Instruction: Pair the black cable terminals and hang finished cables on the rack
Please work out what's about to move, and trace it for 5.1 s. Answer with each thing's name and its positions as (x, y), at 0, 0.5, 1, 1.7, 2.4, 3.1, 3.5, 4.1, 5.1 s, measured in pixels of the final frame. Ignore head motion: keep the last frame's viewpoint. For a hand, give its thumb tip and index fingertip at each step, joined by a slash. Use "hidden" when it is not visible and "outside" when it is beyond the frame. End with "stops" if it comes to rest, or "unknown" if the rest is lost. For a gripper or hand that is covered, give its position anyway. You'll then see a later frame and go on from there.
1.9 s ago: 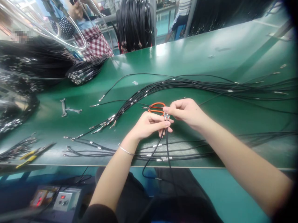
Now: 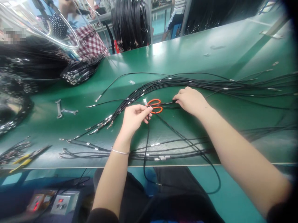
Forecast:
black cable with metal terminals: (184, 139) (184, 140) (154, 140) stops
slim black craft knife: (171, 102) (188, 85) (201, 97) (202, 99) (197, 95) (197, 95) (197, 98) stops
left hand: (154, 108)/(151, 113) (164, 114)/(161, 101) (166, 116)/(161, 107) (165, 117)/(161, 109) (164, 116)/(160, 109) (165, 118)/(162, 110) (163, 118)/(160, 110) stops
right hand: (178, 100)/(175, 100) (171, 91)/(173, 92) (169, 101)/(167, 102) (167, 103)/(166, 104) (167, 101)/(166, 103) (168, 102)/(167, 101) (167, 106)/(166, 105) (167, 104)/(165, 104) (163, 108)/(162, 106)

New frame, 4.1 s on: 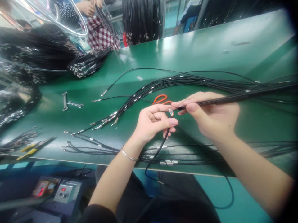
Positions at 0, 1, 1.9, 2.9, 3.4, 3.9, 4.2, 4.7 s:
black cable with metal terminals: (162, 144) (163, 144) (194, 143) hidden hidden hidden hidden hidden
slim black craft knife: (228, 99) (228, 102) (227, 129) stops
black cable with metal terminals: hidden hidden (218, 103) (218, 103) (208, 91) (149, 166) (150, 161) (157, 167)
left hand: (178, 121)/(174, 110) (177, 121)/(172, 111) (145, 96)/(139, 84) (90, 125)/(90, 124) (133, 96)/(144, 100) (168, 125)/(169, 124) (170, 98)/(174, 100) (179, 121)/(182, 125)
right hand: (186, 104)/(183, 105) (180, 109)/(179, 108) (194, 125)/(197, 123) unknown

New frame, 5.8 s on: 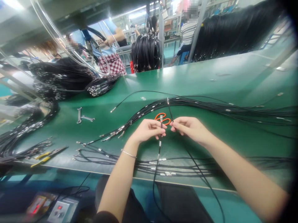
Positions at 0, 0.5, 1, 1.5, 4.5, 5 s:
left hand: (167, 132)/(167, 129) (165, 127)/(165, 123) (169, 133)/(169, 129) (170, 136)/(172, 133) unknown
right hand: (171, 124)/(170, 127) (162, 143)/(168, 141) (165, 141)/(166, 121) (165, 143)/(167, 120) unknown

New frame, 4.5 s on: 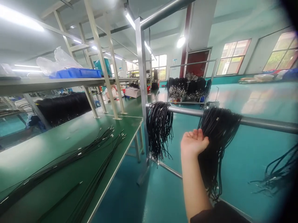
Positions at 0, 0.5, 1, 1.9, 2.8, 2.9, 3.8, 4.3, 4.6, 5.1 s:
right hand: (207, 137)/(200, 131) (116, 154)/(109, 166) (53, 172)/(48, 168) unknown

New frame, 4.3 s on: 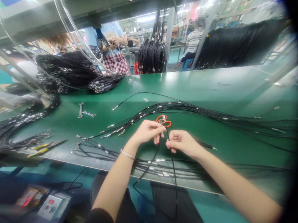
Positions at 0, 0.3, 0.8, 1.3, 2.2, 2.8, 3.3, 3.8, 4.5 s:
black cable with metal terminals: (174, 168) (171, 169) (174, 168) (177, 170) (178, 171) (178, 171) (179, 171) (179, 171) (180, 169)
left hand: (167, 129)/(165, 135) (167, 127)/(167, 130) (175, 134)/(172, 140) (182, 143)/(180, 147) (183, 143)/(181, 149) (184, 144)/(181, 148) (184, 144)/(181, 148) (185, 145)/(181, 148) (184, 147)/(186, 143)
right hand: (164, 148)/(171, 143) (162, 149)/(170, 145) (169, 138)/(169, 140) (176, 129)/(183, 139) (174, 129)/(184, 140) (172, 131)/(180, 140) (172, 132)/(180, 141) (173, 132)/(180, 141) (178, 131)/(186, 140)

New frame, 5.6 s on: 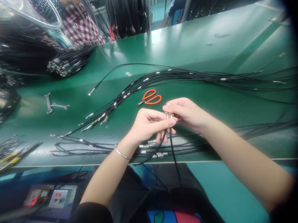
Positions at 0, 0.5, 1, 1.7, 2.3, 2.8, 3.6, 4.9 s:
slim black craft knife: hidden hidden (191, 113) (191, 113) (183, 116) (192, 102) (201, 100) (199, 102)
black cable with metal terminals: (174, 156) (174, 155) (171, 142) (239, 172) (228, 156) (219, 150) (223, 153) (224, 153)
left hand: (179, 123)/(175, 127) (179, 123)/(177, 124) (160, 102)/(161, 103) (198, 147)/(194, 140) (198, 149)/(193, 136) stops
right hand: (161, 109)/(172, 118) (162, 108)/(173, 117) (169, 141)/(169, 147) (211, 149)/(203, 143) (193, 119)/(195, 120) (178, 104)/(177, 106) (177, 112)/(187, 117) (179, 115)/(191, 117)

